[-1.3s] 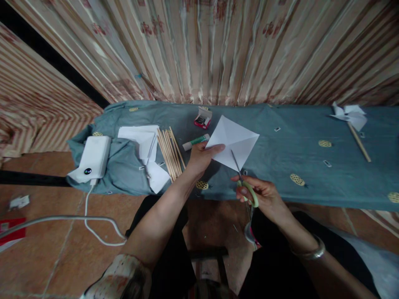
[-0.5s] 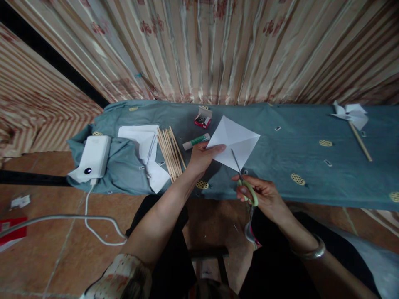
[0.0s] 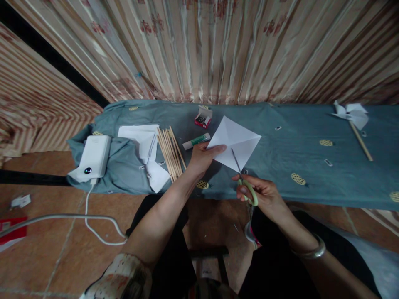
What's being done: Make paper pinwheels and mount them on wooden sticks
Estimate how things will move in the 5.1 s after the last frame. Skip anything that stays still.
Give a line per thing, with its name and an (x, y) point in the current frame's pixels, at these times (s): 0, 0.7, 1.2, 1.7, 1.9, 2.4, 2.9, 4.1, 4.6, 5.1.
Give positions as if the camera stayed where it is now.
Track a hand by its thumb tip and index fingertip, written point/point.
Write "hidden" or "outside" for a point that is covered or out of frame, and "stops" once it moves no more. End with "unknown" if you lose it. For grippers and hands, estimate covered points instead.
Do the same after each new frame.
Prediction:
white paper square: (233, 143) (233, 143) (233, 143) (227, 139) (222, 136) (244, 163) (243, 173) (222, 134) stops
green-handled scissors: (243, 179) (242, 180) (243, 180) (243, 184) (254, 185) (294, 151) (270, 160) (250, 163) (240, 179) (239, 178)
left hand: (229, 147)/(224, 146) (229, 147)/(224, 145) (229, 146)/(224, 146) (223, 144)/(219, 143) (218, 141)/(213, 140) (237, 163)/(233, 163) (237, 172)/(232, 170) (228, 143)/(219, 136) stops
right hand: (237, 187)/(232, 181) (237, 187)/(231, 182) (237, 187)/(232, 183) (240, 192)/(232, 189) (255, 197)/(246, 194) (271, 162)/(278, 153) (256, 175)/(260, 161) (244, 168)/(239, 165) (236, 188)/(230, 184) (236, 188)/(231, 184)

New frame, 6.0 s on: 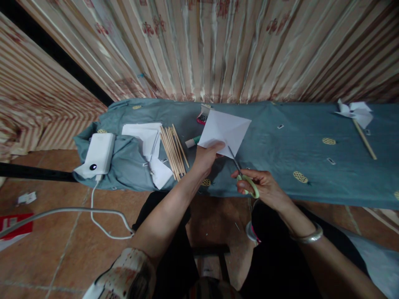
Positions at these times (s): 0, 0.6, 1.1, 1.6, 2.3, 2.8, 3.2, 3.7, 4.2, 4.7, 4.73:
white paper square: (224, 134) (227, 136) (229, 137) (230, 138) (230, 138) (231, 140) (230, 140) (230, 140) (230, 140) (218, 132) (219, 132)
green-handled scissors: (241, 174) (241, 173) (241, 172) (242, 172) (241, 172) (242, 172) (242, 171) (242, 171) (242, 171) (250, 179) (252, 178)
left hand: (226, 144)/(221, 135) (229, 146)/(223, 141) (231, 148)/(224, 145) (231, 149)/(224, 145) (231, 149)/(225, 147) (232, 151)/(226, 146) (232, 150)/(226, 148) (231, 150)/(226, 148) (231, 150)/(225, 148) (222, 141)/(215, 131) (221, 140)/(214, 131)
right hand: (236, 183)/(233, 180) (236, 183)/(233, 179) (235, 182)/(232, 178) (235, 182)/(234, 178) (235, 181)/(233, 178) (235, 180)/(233, 178) (236, 179)/(233, 178) (235, 180)/(233, 178) (235, 181)/(234, 178) (245, 192)/(242, 187) (247, 192)/(243, 186)

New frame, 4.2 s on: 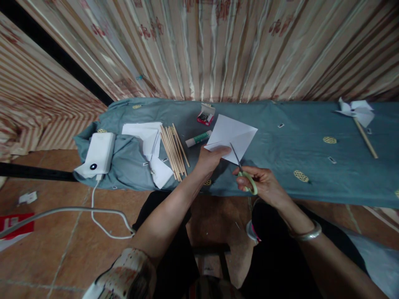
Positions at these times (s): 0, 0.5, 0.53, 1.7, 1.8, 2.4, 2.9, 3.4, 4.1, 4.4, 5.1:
white paper square: (231, 139) (219, 131) (219, 131) (240, 152) (239, 151) (236, 147) (223, 130) (226, 132) stops
green-handled scissors: (242, 170) (251, 178) (252, 177) (269, 150) (269, 150) (265, 151) (241, 173) stops
left hand: (232, 149)/(225, 147) (222, 140)/(215, 130) (222, 139)/(215, 130) (232, 154)/(229, 155) (232, 151)/(228, 153) (235, 147)/(229, 144) (219, 130)/(217, 133) (223, 132)/(220, 134) (223, 133)/(220, 135) (222, 132)/(219, 135) (225, 135)/(220, 137)
right hand: (235, 180)/(234, 177) (245, 191)/(243, 186) (247, 191)/(244, 185) (250, 161)/(258, 156) (249, 160)/(257, 156) (250, 155)/(255, 158) (236, 181)/(230, 178) (233, 181)/(228, 179) (230, 182)/(228, 180) stops

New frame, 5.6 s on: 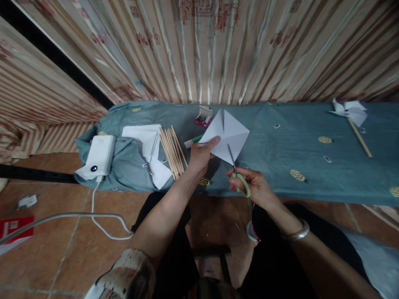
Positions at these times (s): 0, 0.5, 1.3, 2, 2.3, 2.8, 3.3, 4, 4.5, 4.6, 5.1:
white paper square: (225, 136) (225, 137) (227, 138) (227, 139) (221, 135) (225, 144) (233, 159) (229, 139) (220, 135) (215, 132) (208, 132)
green-handled scissors: (236, 172) (237, 171) (237, 172) (237, 172) (237, 175) (280, 153) (265, 152) (260, 143) (247, 149) (243, 154) (233, 175)
left hand: (223, 137)/(219, 138) (224, 137)/(220, 138) (225, 139)/(220, 141) (225, 139)/(220, 140) (218, 135)/(215, 136) (222, 143)/(218, 143) (231, 153)/(227, 153) (240, 152)/(234, 147) (223, 146)/(217, 143) (218, 143)/(212, 141) (212, 141)/(206, 144)
right hand: (227, 180)/(228, 178) (228, 179)/(228, 177) (228, 178)/(229, 178) (228, 177)/(229, 179) (231, 181)/(231, 184) (259, 159)/(262, 156) (247, 163)/(253, 155) (241, 148)/(249, 146) (231, 153)/(236, 151) (230, 159)/(232, 157) (225, 185)/(224, 183)

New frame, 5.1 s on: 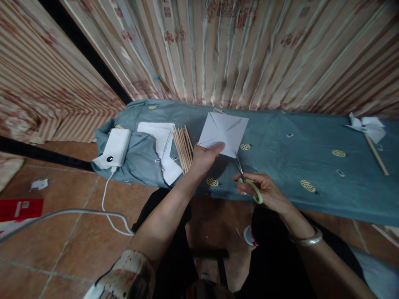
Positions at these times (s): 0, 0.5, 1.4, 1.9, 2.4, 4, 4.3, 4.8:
white paper square: (223, 134) (231, 138) (232, 140) (232, 141) (234, 143) (227, 138) (233, 147) (232, 157)
green-handled scissors: (244, 178) (245, 177) (246, 176) (246, 175) (246, 176) (250, 183) (274, 173) (277, 165)
left hand: (227, 143)/(220, 145) (232, 149)/(226, 151) (232, 151)/(226, 152) (232, 152)/(226, 153) (233, 154)/(227, 153) (230, 149)/(224, 148) (232, 155)/(228, 156) (225, 154)/(222, 146)
right hand: (237, 186)/(234, 185) (237, 186)/(236, 185) (237, 189)/(236, 182) (237, 189)/(236, 181) (236, 187)/(237, 180) (239, 191)/(239, 185) (268, 178)/(273, 171) (272, 172)/(281, 168)

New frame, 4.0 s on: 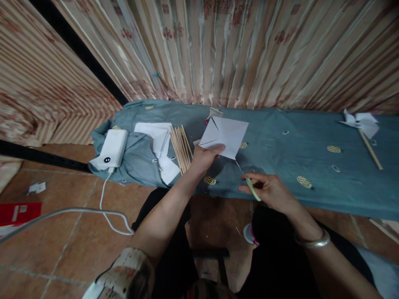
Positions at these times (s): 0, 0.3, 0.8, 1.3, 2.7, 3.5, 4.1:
white paper square: (223, 136) (230, 145) (230, 155) stops
green-handled scissors: (247, 180) (271, 169) (274, 162) (266, 161) hidden (265, 157) (265, 157)
green and white glue stick: (197, 142) (197, 142) (197, 142) (208, 136) (246, 123) (231, 133) (225, 133)
white glue stick cap: (196, 143) (196, 143) (196, 143) (200, 141) (209, 140) stops
left hand: (227, 147)/(220, 146) (229, 153)/(225, 154) (222, 153)/(219, 144) (203, 144)/(206, 138) (206, 143)/(214, 136) (231, 173)/(233, 164) (231, 173)/(233, 165)
right hand: (236, 189)/(237, 183) (265, 175)/(270, 168) (269, 169)/(278, 165) (268, 158)/(269, 152) (252, 140)/(250, 143) (234, 150)/(238, 148) (231, 149)/(236, 151)

